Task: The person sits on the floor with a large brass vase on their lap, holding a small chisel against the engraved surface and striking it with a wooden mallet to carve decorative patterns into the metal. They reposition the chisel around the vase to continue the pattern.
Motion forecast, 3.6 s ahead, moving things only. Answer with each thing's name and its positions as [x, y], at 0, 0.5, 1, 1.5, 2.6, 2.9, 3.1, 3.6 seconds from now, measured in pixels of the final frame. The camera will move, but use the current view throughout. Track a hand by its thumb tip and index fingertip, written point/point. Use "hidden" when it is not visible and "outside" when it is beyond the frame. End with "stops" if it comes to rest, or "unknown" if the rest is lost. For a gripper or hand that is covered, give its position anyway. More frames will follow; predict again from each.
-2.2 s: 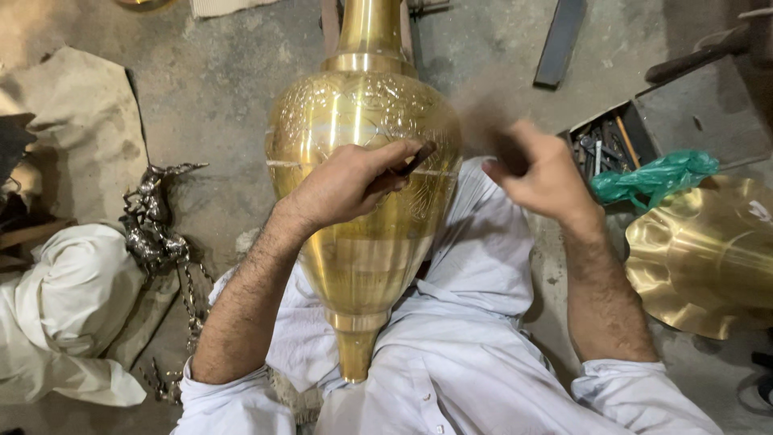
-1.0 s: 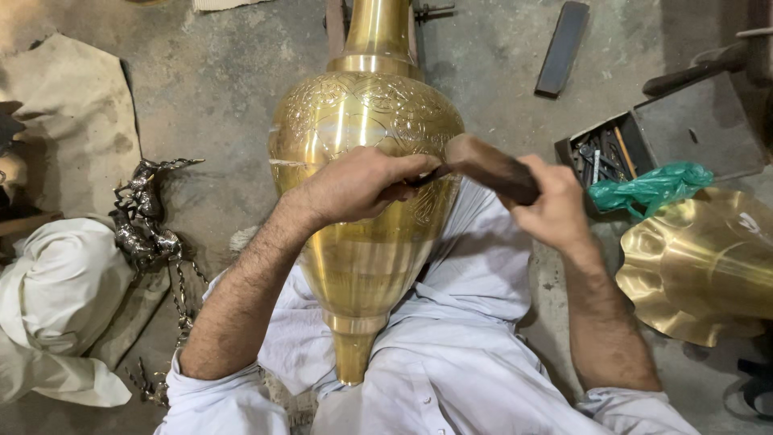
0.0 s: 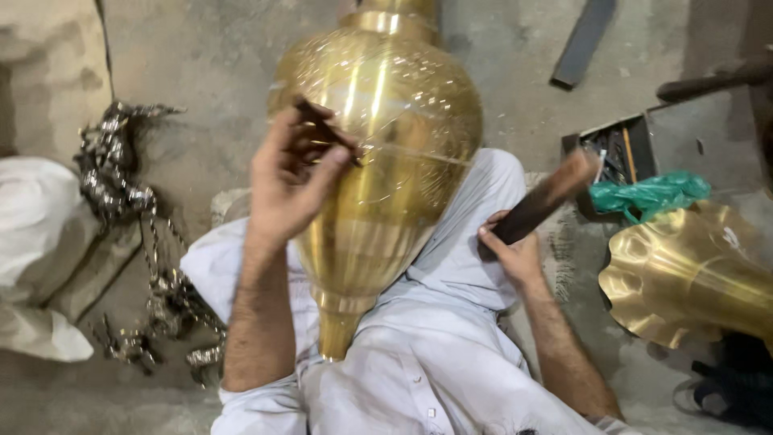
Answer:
small dark metal chisel: [326, 127] [348, 122] [358, 129] [356, 124] [354, 126] [356, 127] [359, 127] [354, 123]
wooden bar mallet: [537, 205] [477, 101] [358, 79] [336, 78] [342, 75] [335, 88] [337, 87] outside
left hand: [345, 149]/[329, 108] [365, 144]/[344, 105] [362, 147]/[339, 107] [365, 148]/[349, 106] [366, 151]/[346, 109] [365, 149]/[347, 109] [368, 148]/[355, 121] [364, 151]/[349, 108]
right hand: [475, 222]/[485, 210] [511, 144]/[524, 112] [447, 76]/[433, 28] [422, 71]/[410, 21] [445, 80]/[420, 40] [429, 67]/[405, 29] [450, 70]/[402, 34] [394, 71]/[391, 2]

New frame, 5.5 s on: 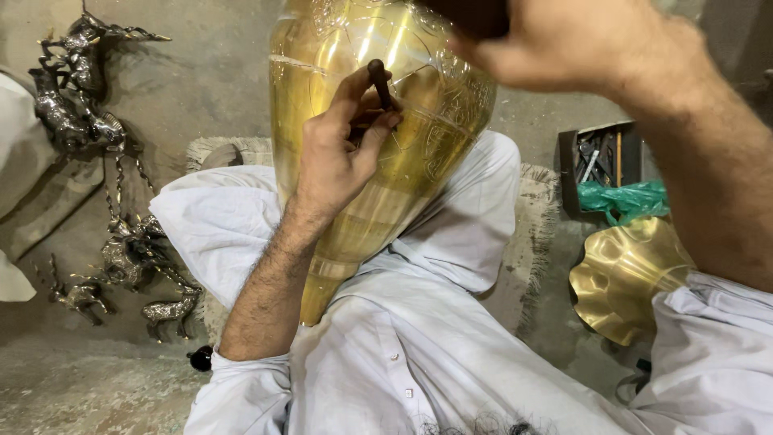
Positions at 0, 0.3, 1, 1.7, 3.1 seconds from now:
small dark metal chisel: [382, 87] [381, 89] [381, 106] [371, 109] [314, 118]
wooden bar mallet: [465, 14] [395, 35] [372, 26] [347, 15] [451, 89]
left hand: [386, 121]/[373, 68] [380, 123]/[372, 72] [383, 128]/[371, 82] [378, 133]/[369, 96] [349, 128]/[327, 103]
right hand: [462, 33]/[474, 24] [477, 54]/[460, 16] unknown

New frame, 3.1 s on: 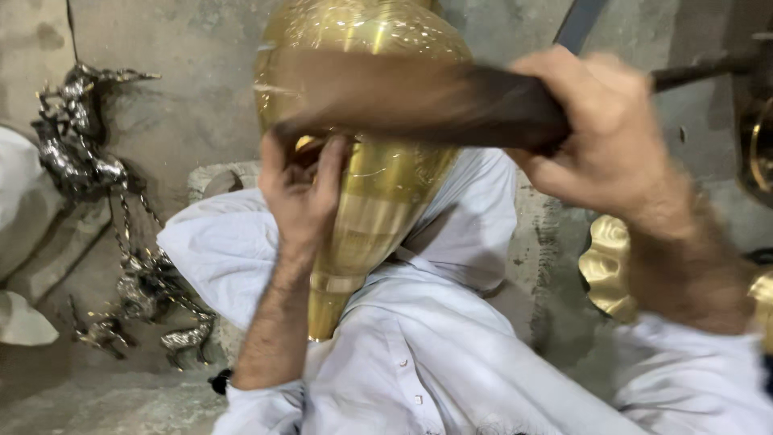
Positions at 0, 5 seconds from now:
small dark metal chisel: [302, 140] [363, 123]
wooden bar mallet: [429, 100] [389, 37]
left hand: [337, 146]/[314, 124] [371, 150]/[359, 111]
right hand: [493, 134]/[510, 87] [431, 73]/[420, 15]

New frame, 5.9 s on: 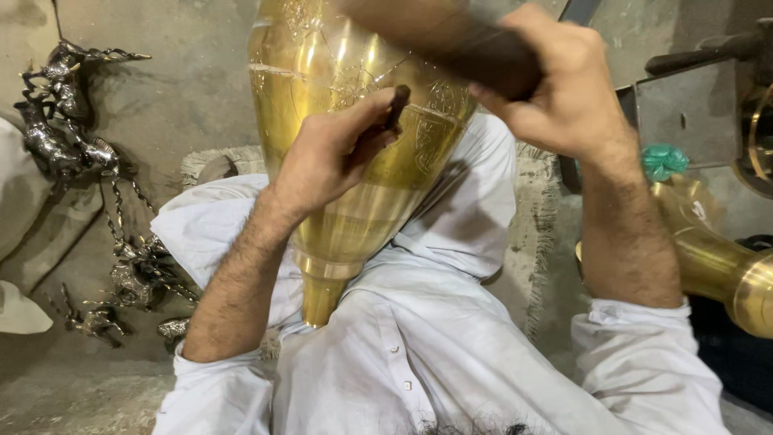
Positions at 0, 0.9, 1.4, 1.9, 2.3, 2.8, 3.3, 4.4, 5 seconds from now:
small dark metal chisel: [396, 110] [431, 129] [437, 140] [436, 146] [433, 148] [351, 68] [371, 70] [375, 64] [377, 72]
wooden bar mallet: [447, 39] [557, 112] [595, 138] [493, 159] [554, 152] [469, 112] [455, 32] outside outside
left hand: [390, 139]/[396, 96] [405, 150]/[442, 121] [409, 158]/[447, 134] [405, 162]/[433, 143] [403, 162]/[434, 143] [355, 103]/[353, 56] [368, 106]/[370, 54] [372, 103]/[376, 52] [370, 110]/[374, 57]
right hand: [481, 91]/[499, 36] [503, 153]/[525, 138] [499, 175]/[520, 164] [478, 184]/[498, 175] [481, 176]/[495, 171] [469, 168]/[490, 142] [513, 79]/[530, 47] [461, 28]/outside [464, 50]/[493, 16]

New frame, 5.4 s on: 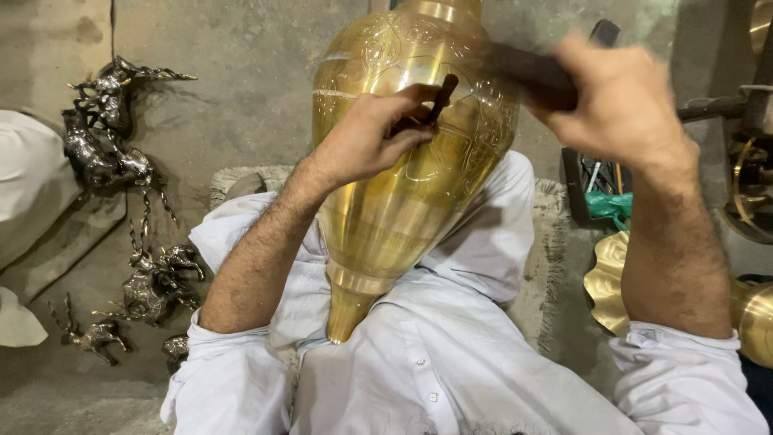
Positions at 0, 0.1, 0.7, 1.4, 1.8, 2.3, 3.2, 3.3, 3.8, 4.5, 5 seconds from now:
small dark metal chisel: [441, 100] [440, 102] [435, 115] [440, 115] [443, 106] [442, 118] [435, 122] [436, 123] [434, 125] [427, 131] [413, 131]
wooden bar mallet: [522, 73] [588, 44] [486, 80] [612, 55] [545, 77] [499, 88] [581, 82] [544, 81] [566, 84] [576, 71] [547, 73]
left hand: [431, 132]/[442, 92] [429, 134]/[440, 94] [427, 138]/[439, 100] [430, 145]/[442, 101] [425, 136]/[443, 93] [428, 145]/[444, 103] [425, 151]/[435, 108] [425, 152]/[435, 107] [421, 155]/[432, 115] [418, 159]/[427, 119] [409, 157]/[409, 120]
right hand: [537, 95]/[553, 74] [542, 76]/[565, 42] [544, 115]/[558, 93] [549, 80]/[574, 65] [540, 111]/[554, 67] [553, 118]/[563, 93] [522, 111]/[545, 89] [527, 117]/[544, 94] [519, 110]/[542, 92] [523, 117]/[547, 96] [514, 115]/[523, 74]

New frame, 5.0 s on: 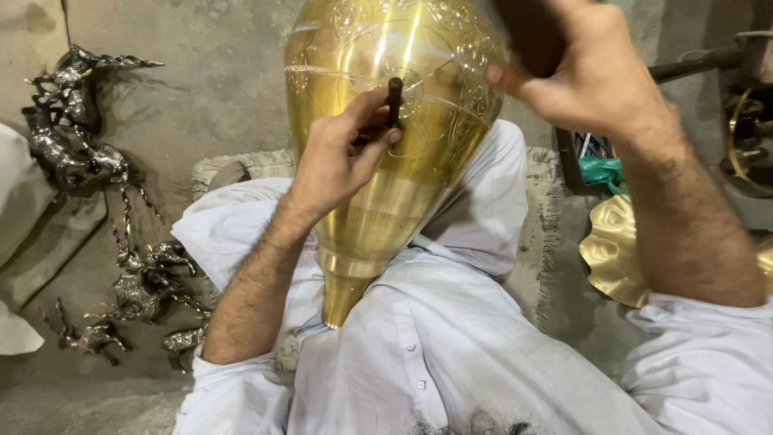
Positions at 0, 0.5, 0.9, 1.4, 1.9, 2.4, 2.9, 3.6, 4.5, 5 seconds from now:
small dark metal chisel: [394, 105] [363, 121] [350, 148] [443, 128] [464, 151] [464, 161] [456, 164] [454, 165] [452, 171] [444, 177]
wooden bar mallet: [531, 30] [384, 70] [308, 114] [522, 144] [574, 151] [518, 188] [503, 187] [531, 204] [502, 188] [557, 207]
left hand: [391, 133]/[389, 93] [379, 141]/[361, 114] [371, 157]/[355, 147] [423, 147]/[445, 112] [437, 160]/[456, 147] [431, 165]/[461, 153] [427, 170]/[456, 158] [426, 172]/[458, 160] [421, 177]/[449, 168] [417, 178]/[441, 175]
right hand: [499, 79]/[505, 32] [480, 53]/[473, 24] [455, 56]/[453, 44] [460, 185]/[474, 167] [500, 170]/[522, 160] [499, 184]/[519, 178] [502, 185]/[525, 178] [499, 194]/[519, 190] [493, 191]/[516, 181] [491, 190]/[510, 184]

